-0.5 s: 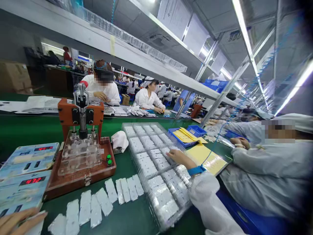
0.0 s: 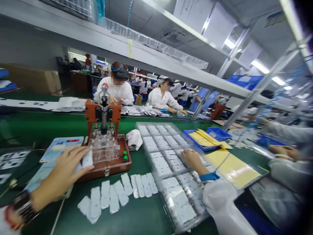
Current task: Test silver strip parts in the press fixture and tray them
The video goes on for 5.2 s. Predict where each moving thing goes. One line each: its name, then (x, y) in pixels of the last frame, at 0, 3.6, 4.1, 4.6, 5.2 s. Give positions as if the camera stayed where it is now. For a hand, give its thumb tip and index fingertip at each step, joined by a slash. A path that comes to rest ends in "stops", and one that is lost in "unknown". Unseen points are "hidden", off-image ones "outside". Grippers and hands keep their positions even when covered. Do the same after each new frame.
silver strip part: (88, 159) (109, 151) stops
silver strip part: (78, 166) hidden hidden hidden (92, 154)
left hand: (91, 163)/(90, 150) (112, 156)/(115, 146) (113, 155)/(114, 143) (112, 154)/(115, 145) (96, 156)/(101, 142)

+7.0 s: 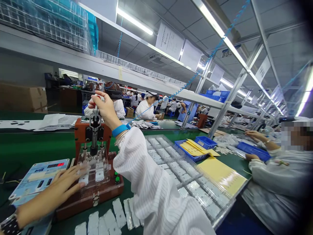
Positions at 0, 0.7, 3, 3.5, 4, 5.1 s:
press toggle lever with red handle: (96, 106) (92, 140) (88, 143) (90, 143) stops
right hand: (90, 96)/(94, 91) (90, 146)/(79, 151) (90, 150)/(80, 147) (88, 151)/(81, 145) (87, 151)/(80, 147) (92, 153)/(81, 152)

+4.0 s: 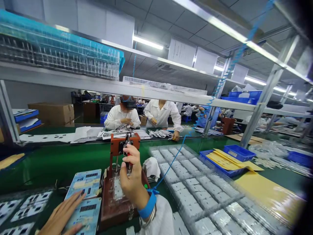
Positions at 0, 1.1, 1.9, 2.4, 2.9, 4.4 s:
press toggle lever with red handle: (129, 157) (129, 158) (129, 152) (128, 154) (129, 156) (136, 119)
left hand: (78, 218)/(85, 194) outside outside outside outside outside
right hand: (125, 165)/(122, 161) (130, 167)/(124, 166) (128, 166)/(123, 163) (128, 163)/(124, 156) (126, 163)/(123, 154) (127, 193)/(127, 185)

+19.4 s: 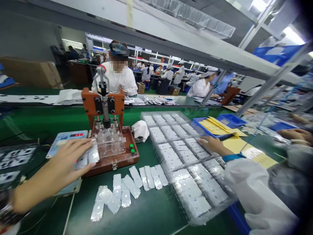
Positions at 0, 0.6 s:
silver strip part: (93, 152) (116, 146)
silver strip part: (82, 160) (106, 148)
left hand: (93, 160)/(94, 143) (116, 150)/(118, 139)
right hand: (198, 139)/(200, 138) (188, 134)/(189, 129)

